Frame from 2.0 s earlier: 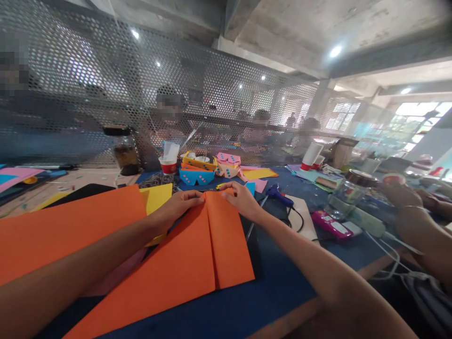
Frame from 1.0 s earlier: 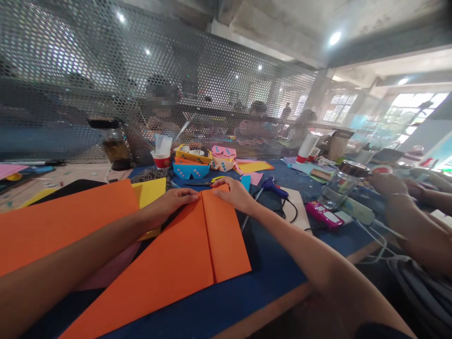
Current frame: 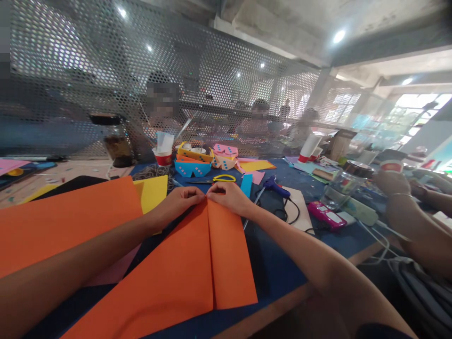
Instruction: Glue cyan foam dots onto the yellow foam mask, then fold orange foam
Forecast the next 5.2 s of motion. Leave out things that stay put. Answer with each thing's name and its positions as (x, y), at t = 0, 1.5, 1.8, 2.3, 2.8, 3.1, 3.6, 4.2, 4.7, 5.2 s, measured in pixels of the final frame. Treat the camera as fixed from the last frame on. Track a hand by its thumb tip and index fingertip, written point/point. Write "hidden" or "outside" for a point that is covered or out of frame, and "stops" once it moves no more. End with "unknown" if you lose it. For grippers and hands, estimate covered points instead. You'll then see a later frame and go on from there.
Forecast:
orange sheet folded into a triangle: (177, 273) (173, 281) (168, 276) (161, 260) (167, 271) stops
narrow orange strip: (230, 252) (227, 259) (225, 254) (214, 238) (217, 245) (217, 247) (213, 247) (214, 246) (214, 245) (217, 240)
left hand: (210, 198)/(203, 203) (202, 202)/(200, 208) (203, 196)/(201, 202) (196, 202)/(197, 196) (194, 220)/(200, 207) (195, 220)/(200, 208) (193, 221)/(200, 207) (192, 226)/(201, 213) stops
right hand: (207, 195)/(206, 197) (207, 199)/(207, 199) (205, 195)/(206, 196) (213, 195)/(213, 189) (221, 199)/(218, 194) (221, 200)/(216, 194) (221, 203)/(216, 198) (217, 201)/(217, 194) (217, 204)/(216, 195) (222, 212)/(211, 210)

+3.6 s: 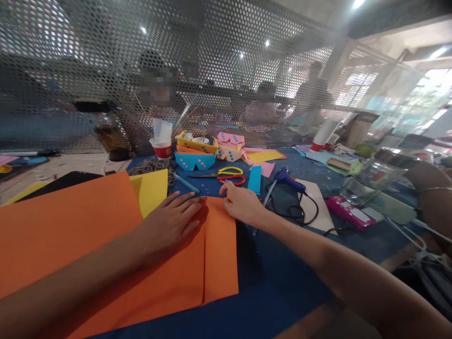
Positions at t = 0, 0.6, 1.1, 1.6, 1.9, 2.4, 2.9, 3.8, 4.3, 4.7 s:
left hand: (198, 220)/(205, 203) (197, 226)/(207, 210) (198, 230)/(207, 210) (197, 228)/(208, 212) (196, 243)/(208, 216) stops
right hand: (228, 199)/(222, 193) (223, 197)/(224, 188) (223, 200)/(222, 190) (230, 210)/(217, 208) (229, 211)/(219, 213) (231, 214)/(222, 216) (229, 212)/(222, 211) (229, 210)/(223, 207) stops

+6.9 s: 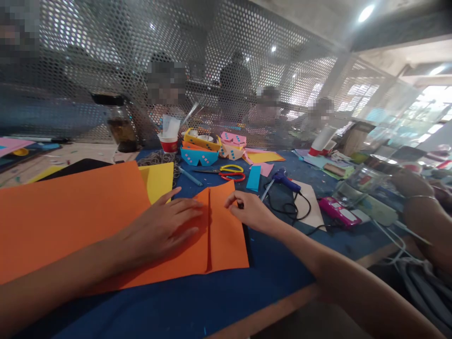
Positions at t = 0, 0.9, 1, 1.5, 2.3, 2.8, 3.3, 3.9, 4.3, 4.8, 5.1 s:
orange sheet folded into a triangle: (180, 261) (185, 259) (185, 259) (185, 258) (197, 236) (197, 236) (198, 236) (197, 239) (197, 246) stops
narrow orange strip: (227, 229) (223, 226) (223, 226) (224, 227) (225, 219) (225, 217) (226, 219) (225, 216) (226, 217) stops
left hand: (195, 229)/(204, 217) (197, 238)/(207, 223) (197, 237)/(207, 223) (196, 236)/(207, 223) (198, 238)/(210, 225) (198, 238)/(210, 227) (197, 241)/(210, 227) (194, 242)/(207, 232) (193, 251)/(209, 235) (192, 251)/(209, 234) (191, 252)/(210, 238)
right hand: (233, 208)/(226, 208) (227, 211)/(224, 209) (227, 212)/(224, 209) (230, 215)/(224, 214) (228, 211)/(225, 210) (226, 213)/(224, 212) (233, 218)/(222, 222) (233, 223)/(216, 223) (226, 222)/(213, 222) (229, 227)/(221, 233) (225, 235)/(218, 234)

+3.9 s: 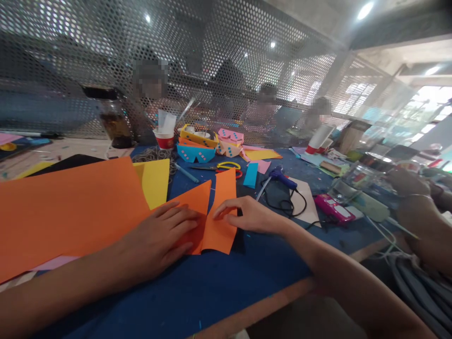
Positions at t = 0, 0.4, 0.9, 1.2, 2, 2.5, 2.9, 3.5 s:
orange sheet folded into a triangle: (194, 235) (193, 243) (192, 242) (191, 243) (193, 201) stops
left hand: (190, 239)/(203, 228) (189, 247)/(205, 232) (188, 247)/(205, 231) (187, 249)/(206, 235) (189, 244)/(205, 230) (189, 243)/(206, 240) stops
right hand: (229, 220)/(212, 220) (222, 219)/(210, 219) (225, 224)/(217, 229) (221, 232)/(214, 231) (229, 217)/(219, 221) (225, 225)/(217, 229) (224, 227)/(218, 229) (233, 229)/(223, 237)

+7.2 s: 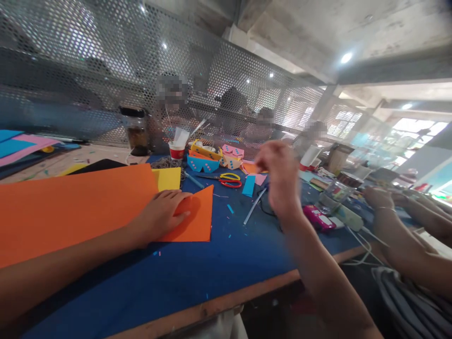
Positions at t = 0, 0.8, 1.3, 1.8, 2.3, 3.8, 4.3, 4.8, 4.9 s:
orange sheet folded into a triangle: (192, 222) (179, 217) (180, 200) (194, 201) (197, 202) (201, 209) stops
left hand: (188, 210)/(190, 197) (191, 194)/(189, 188) (181, 178)/(175, 179) (179, 179)/(170, 183) (177, 181)/(174, 183) (178, 178)/(177, 181) stops
right hand: (242, 160)/(237, 159) (204, 201)/(214, 207) (205, 198)/(210, 201) (215, 186)/(224, 194) (220, 182)/(218, 187) stops

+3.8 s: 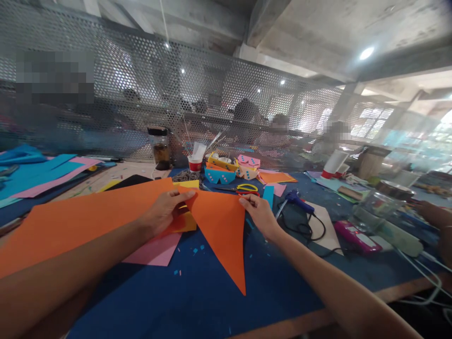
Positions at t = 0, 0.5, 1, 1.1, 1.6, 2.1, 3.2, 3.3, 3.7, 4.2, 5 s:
left hand: (198, 192)/(196, 194) (197, 192)/(195, 195) (196, 190)/(194, 194) (195, 190)/(194, 193) (191, 189)/(188, 190) (190, 188)/(188, 190) (189, 188)/(187, 190) (190, 188)/(187, 190) (197, 196)/(193, 198) (196, 193)/(192, 195) (194, 190)/(187, 195)

